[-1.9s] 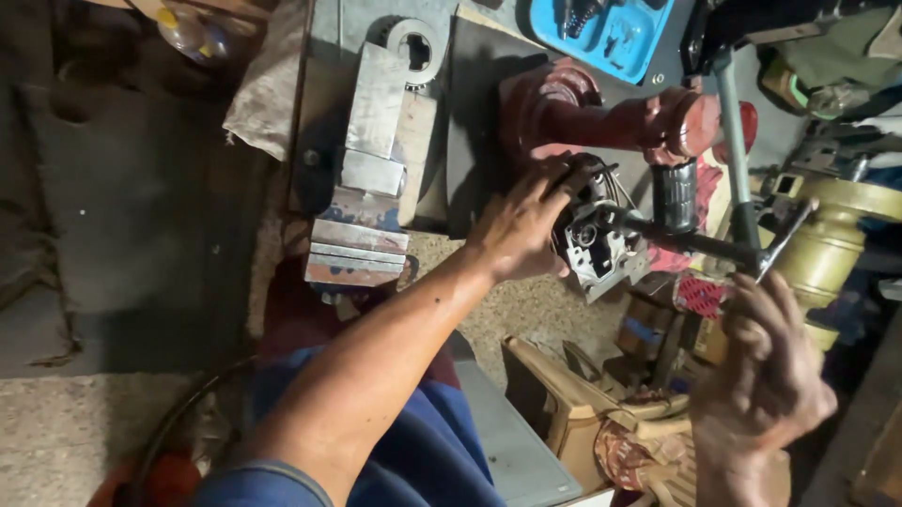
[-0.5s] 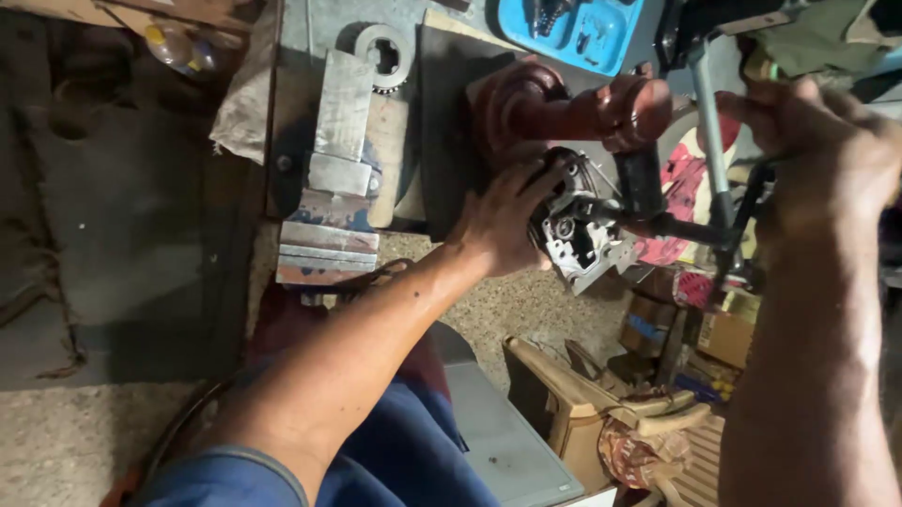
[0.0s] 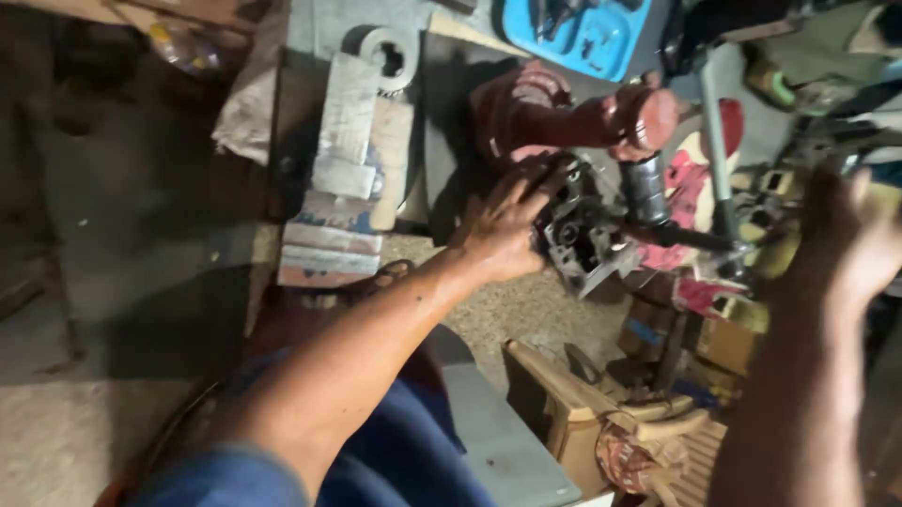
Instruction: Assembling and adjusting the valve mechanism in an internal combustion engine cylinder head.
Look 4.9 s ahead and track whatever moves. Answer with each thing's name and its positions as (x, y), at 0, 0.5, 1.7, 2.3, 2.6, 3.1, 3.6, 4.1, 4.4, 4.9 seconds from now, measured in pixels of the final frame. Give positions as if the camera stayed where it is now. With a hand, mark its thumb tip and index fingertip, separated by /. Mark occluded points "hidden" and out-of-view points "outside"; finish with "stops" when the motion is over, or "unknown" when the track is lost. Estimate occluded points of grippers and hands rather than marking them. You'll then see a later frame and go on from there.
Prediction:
metal crank handle of the valve spring press: (743, 256) (742, 239) (742, 236) (740, 261) (752, 242) (758, 255) (766, 247) (772, 242) stops
finned aluminium cylinder head: (581, 234) (579, 229) (582, 229) (572, 234) (576, 235) (580, 229) (572, 240) (583, 224) (593, 232) (605, 216)
left hand: (529, 251)/(555, 167) (539, 265)/(555, 163) (541, 263)/(556, 163) (537, 269)/(554, 166) (543, 271)/(555, 167) (549, 268)/(561, 159) (540, 275)/(553, 168) (561, 269)/(568, 163) (567, 277)/(573, 172) (581, 261)/(575, 179)
right hand: (868, 176)/(836, 171) (803, 268)/(812, 254) (826, 247)/(800, 237) (810, 193)/(793, 188) (698, 258)/(697, 220) (711, 273)/(717, 241) (618, 329)/(618, 306) outside outside (881, 350)/(756, 352)

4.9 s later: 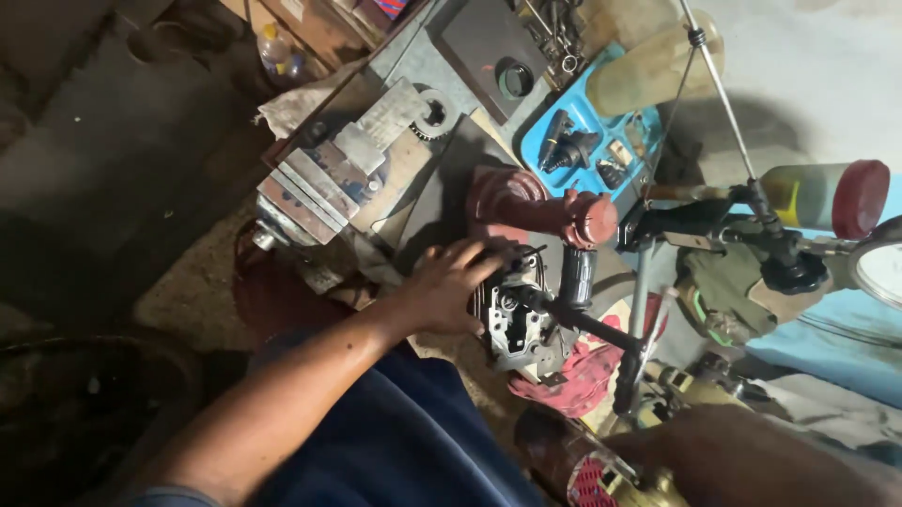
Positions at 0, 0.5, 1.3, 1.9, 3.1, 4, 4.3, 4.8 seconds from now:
finned aluminium cylinder head: (517, 318) (517, 314) (488, 319) stops
pink cloth rag: (575, 375) (575, 375) (575, 375) (575, 375) (636, 479) outside outside (633, 490)
small valve stem seal: hidden hidden hidden (608, 214) (602, 503) outside outside outside
left hand: (478, 334)/(504, 258) (477, 332)/(508, 252) (425, 327)/(425, 252) (395, 383)/(382, 342) outside/(592, 494) outside outside outside
right hand: (684, 467)/(584, 436) (739, 417)/(692, 371) (586, 208)/(599, 202) (615, 216)/(620, 219) outside outside outside outside

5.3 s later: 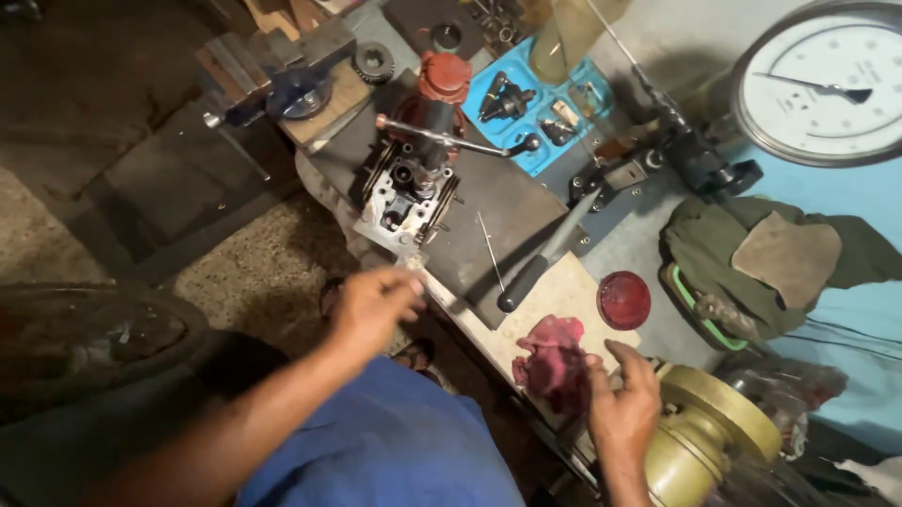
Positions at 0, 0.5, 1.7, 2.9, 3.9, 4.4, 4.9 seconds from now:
metal crank handle of the valve spring press: (451, 141) (451, 141) (421, 89) (365, 35) (358, 31) (355, 28) outside
finned aluminium cylinder head: (404, 194) (404, 194) (420, 201) (419, 197) (426, 211) (432, 205) (418, 191)
left hand: (416, 287)/(422, 280) (411, 166)/(407, 158) (420, 186)/(427, 158) (403, 176)/(407, 161) (416, 188)/(419, 172) (421, 183)/(425, 164) (411, 163)/(415, 153)
right hand: (589, 360)/(605, 344) (538, 249)/(556, 232) (380, 202)/(407, 168) (429, 71)/(441, 31) (388, 101)/(400, 70) (463, 78)/(463, 79) outside

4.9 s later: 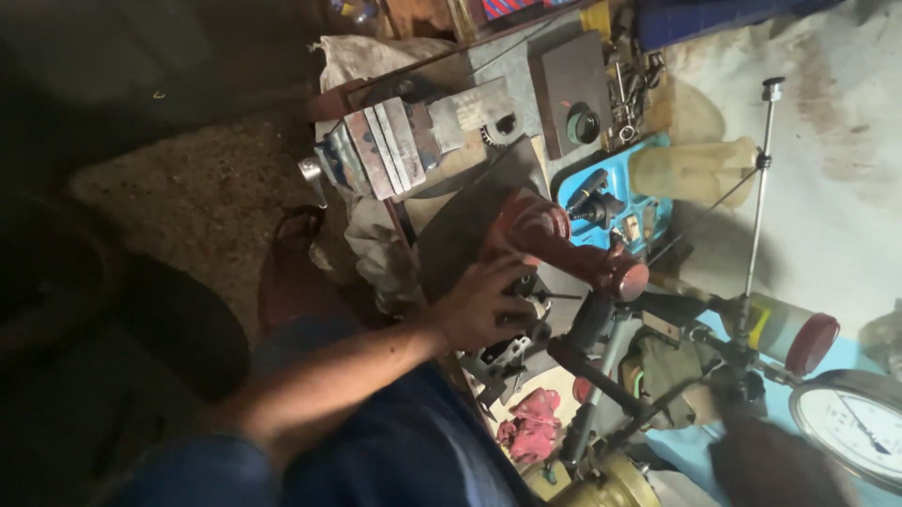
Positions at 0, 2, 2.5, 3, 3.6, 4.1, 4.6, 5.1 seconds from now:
metal crank handle of the valve spring press: (655, 408) hidden hidden (613, 412) (613, 412) (613, 412) (599, 420) (585, 427)
finned aluminium cylinder head: (507, 341) (505, 340) (505, 339) (504, 339) (497, 343) (483, 355) (485, 344) (491, 353)
left hand: (524, 331)/(529, 315) (524, 332)/(533, 315) (531, 328)/(537, 310) (520, 332)/(531, 317) (512, 335)/(527, 319) (481, 335)/(505, 306) (456, 350)/(511, 290) (451, 346)/(521, 297)

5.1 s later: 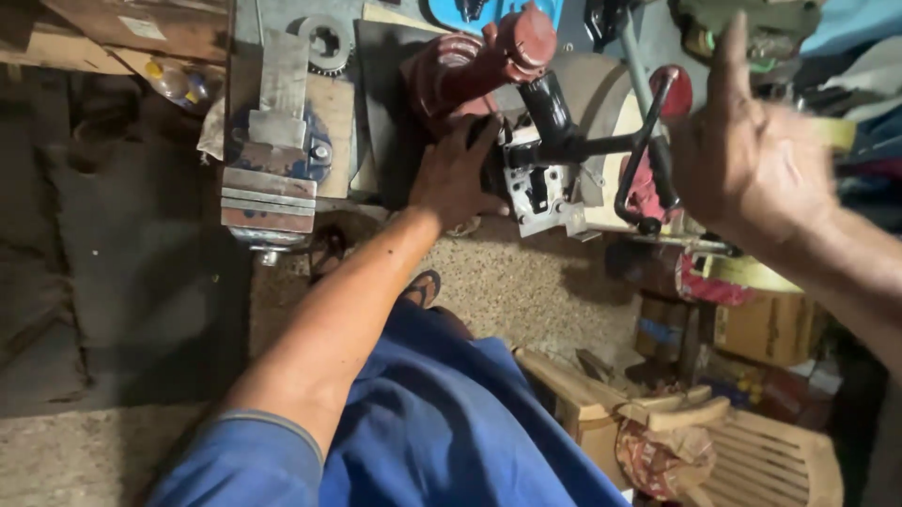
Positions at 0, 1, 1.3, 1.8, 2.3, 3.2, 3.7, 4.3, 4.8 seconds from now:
metal crank handle of the valve spring press: (641, 144) (636, 142) (622, 134) (652, 131) (629, 101) (621, 58) (597, 89) (598, 63) (603, 61)
finned aluminium cylinder head: (533, 180) (533, 181) (522, 182) (523, 162) (524, 165) (510, 158) (519, 156) (527, 139) (529, 150)
left hand: (502, 215)/(497, 116) (502, 223)/(500, 113) (520, 219)/(490, 111) (518, 175)/(497, 94) (503, 163)/(485, 95) (503, 161)/(475, 87) (509, 168)/(473, 97) (522, 145)/(488, 76) (520, 157)/(484, 74)
right hand: (661, 159)/(637, 97) (661, 116)/(704, 114) (614, 203)/(617, 213) (675, 133)/(669, 92) outside outside outside (622, 135)/(616, 12) outside

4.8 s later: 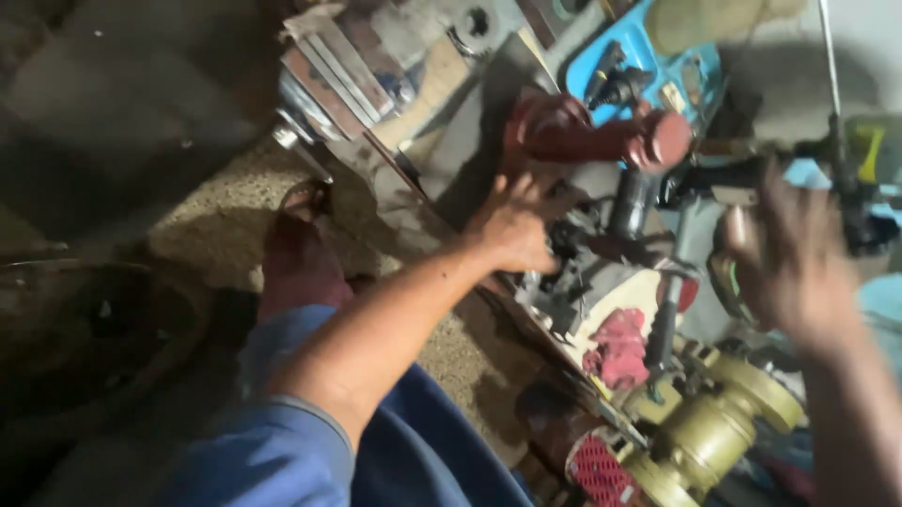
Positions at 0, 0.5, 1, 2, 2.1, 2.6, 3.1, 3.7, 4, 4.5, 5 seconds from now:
metal crank handle of the valve spring press: (684, 268) (698, 285) (699, 277) (701, 260) (691, 254) (677, 251) (695, 293) (686, 280) (679, 267) (677, 309) (681, 311)
finned aluminium cylinder head: (561, 270) (561, 264) (544, 267) (563, 245) (565, 249) (562, 251) (564, 255) (559, 254) stops
left hand: (550, 268)/(583, 191) (545, 266)/(583, 195) (537, 276)/(566, 196) (562, 245)/(585, 180) (557, 255)/(581, 190) (561, 252)/(580, 186) (564, 257)/(585, 188) (554, 255)/(572, 191) (557, 270)/(575, 200) stops
right hand: (729, 235)/(765, 170) (719, 240)/(769, 171) (566, 336)/(599, 239) (705, 258)/(727, 200) (707, 251)/(725, 194) (688, 262)/(704, 239) (700, 269)/(667, 305) (685, 262)/(661, 308) (682, 281)/(716, 232) (704, 302)/(696, 320) (698, 297)/(665, 316)

